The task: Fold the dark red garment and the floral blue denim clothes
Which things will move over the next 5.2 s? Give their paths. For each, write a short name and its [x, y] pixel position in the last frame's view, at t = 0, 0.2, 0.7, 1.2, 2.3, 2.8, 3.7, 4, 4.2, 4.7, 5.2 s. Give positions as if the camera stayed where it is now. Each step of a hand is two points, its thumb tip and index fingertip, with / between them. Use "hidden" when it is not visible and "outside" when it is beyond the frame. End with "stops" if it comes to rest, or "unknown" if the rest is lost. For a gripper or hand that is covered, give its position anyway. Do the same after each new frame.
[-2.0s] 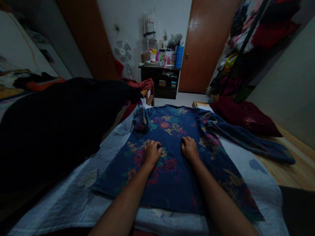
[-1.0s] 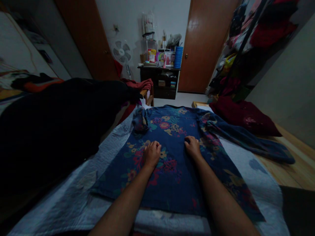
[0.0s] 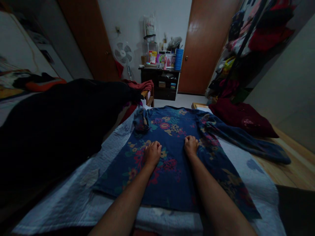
left hand: [160, 146]/[160, 147] [160, 146]/[160, 147] [156, 145]/[155, 149] [132, 164]/[127, 172] [178, 183]/[179, 167] [179, 188]/[180, 170] [180, 200]/[179, 173] [181, 202]/[180, 173] [180, 200]/[179, 174] [179, 168]/[177, 155] [177, 169]/[176, 157]
right hand: [186, 138]/[185, 139] [188, 138]/[186, 141] [191, 150]/[191, 155] [197, 165]/[204, 172] [197, 176]/[191, 170] [195, 172]/[193, 173] [237, 200]/[236, 202] [213, 186]/[207, 175] [189, 180]/[186, 167] [186, 180]/[184, 167] [198, 191]/[197, 175]

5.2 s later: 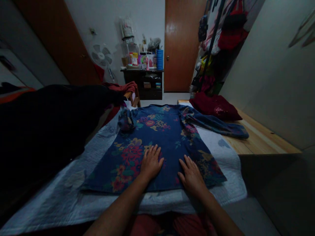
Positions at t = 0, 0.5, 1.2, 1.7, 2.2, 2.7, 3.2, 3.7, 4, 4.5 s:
left hand: [162, 158]/[161, 148] [162, 158]/[161, 148] [171, 159]/[172, 150] [194, 161]/[191, 148] unknown
right hand: [181, 173]/[180, 160] [174, 157]/[174, 149] [196, 156]/[193, 145] [203, 150]/[205, 143] [220, 134]/[217, 130] [207, 132]/[204, 128] [163, 138]/[161, 133] [155, 141]/[154, 136] [157, 141]/[155, 136] [160, 139]/[157, 135]

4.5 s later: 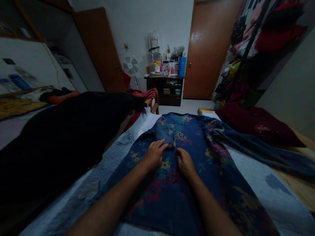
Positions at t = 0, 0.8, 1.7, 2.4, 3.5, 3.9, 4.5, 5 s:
blue floral denim shirt: [176, 161] [176, 162] [175, 162] [181, 167] [181, 164] [180, 160] [182, 156] [181, 152]
left hand: [161, 153]/[168, 145] [149, 168]/[152, 161] [131, 158]/[135, 151] [152, 175]/[159, 162] [157, 170]/[157, 171] [160, 149]/[157, 142] [170, 148]/[169, 142] [168, 148]/[167, 140]
right hand: [179, 156]/[175, 149] [170, 142]/[171, 139] [186, 138]/[186, 136] [187, 143]/[195, 138] [176, 131]/[177, 128] [174, 127]/[178, 126] [182, 122]/[181, 122] [165, 117]/[166, 115]

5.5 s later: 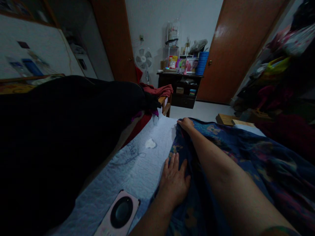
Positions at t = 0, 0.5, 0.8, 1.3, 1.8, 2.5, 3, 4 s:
blue floral denim shirt: [209, 184] [208, 181] [208, 181] [206, 180] [209, 181] [210, 185] [212, 194] [231, 225]
left hand: [189, 177]/[186, 160] [190, 178]/[186, 160] [190, 178]/[186, 160] [189, 177]/[186, 160] [189, 177]/[186, 159] [190, 177]/[186, 159] [189, 176]/[181, 158] [185, 188]/[192, 181]
right hand: [178, 121]/[180, 123] [182, 119]/[181, 121] [182, 118]/[183, 117] [183, 120]/[182, 117] [178, 125]/[178, 123] [174, 132]/[176, 127] [184, 145]/[184, 137] outside/[194, 217]

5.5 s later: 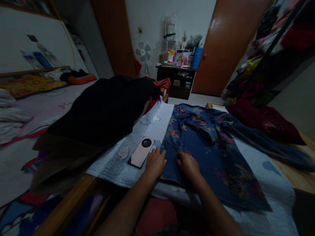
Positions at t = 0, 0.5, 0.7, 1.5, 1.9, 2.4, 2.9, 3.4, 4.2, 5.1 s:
blue floral denim shirt: [201, 149] [201, 148] [201, 148] [200, 146] [199, 143] [200, 140] stops
left hand: [165, 160]/[165, 152] [175, 152]/[173, 141] [175, 153]/[173, 141] [175, 143]/[173, 139] [179, 126]/[181, 126] [181, 123]/[181, 122] [183, 126]/[184, 122] [184, 126]/[183, 124] [183, 126]/[181, 120] [178, 123]/[178, 118]
right hand: [179, 160]/[177, 156] [180, 143]/[181, 139] [178, 145]/[180, 138] [181, 136]/[180, 133] [190, 126]/[190, 121] [194, 124]/[197, 119] [194, 124]/[201, 119] [189, 126]/[189, 121] [187, 126]/[183, 123] [185, 127]/[181, 126]

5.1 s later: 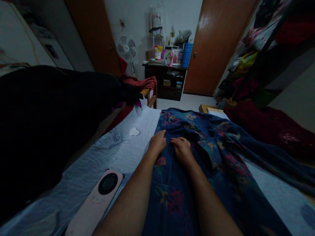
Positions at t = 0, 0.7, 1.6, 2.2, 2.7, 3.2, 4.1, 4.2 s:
right hand: [175, 145]/[170, 142] [168, 155]/[171, 139] [166, 163]/[170, 140] [167, 160]/[171, 140] [174, 147]/[173, 140] [174, 153]/[166, 151] [164, 177]/[166, 157] [168, 177]/[168, 160]

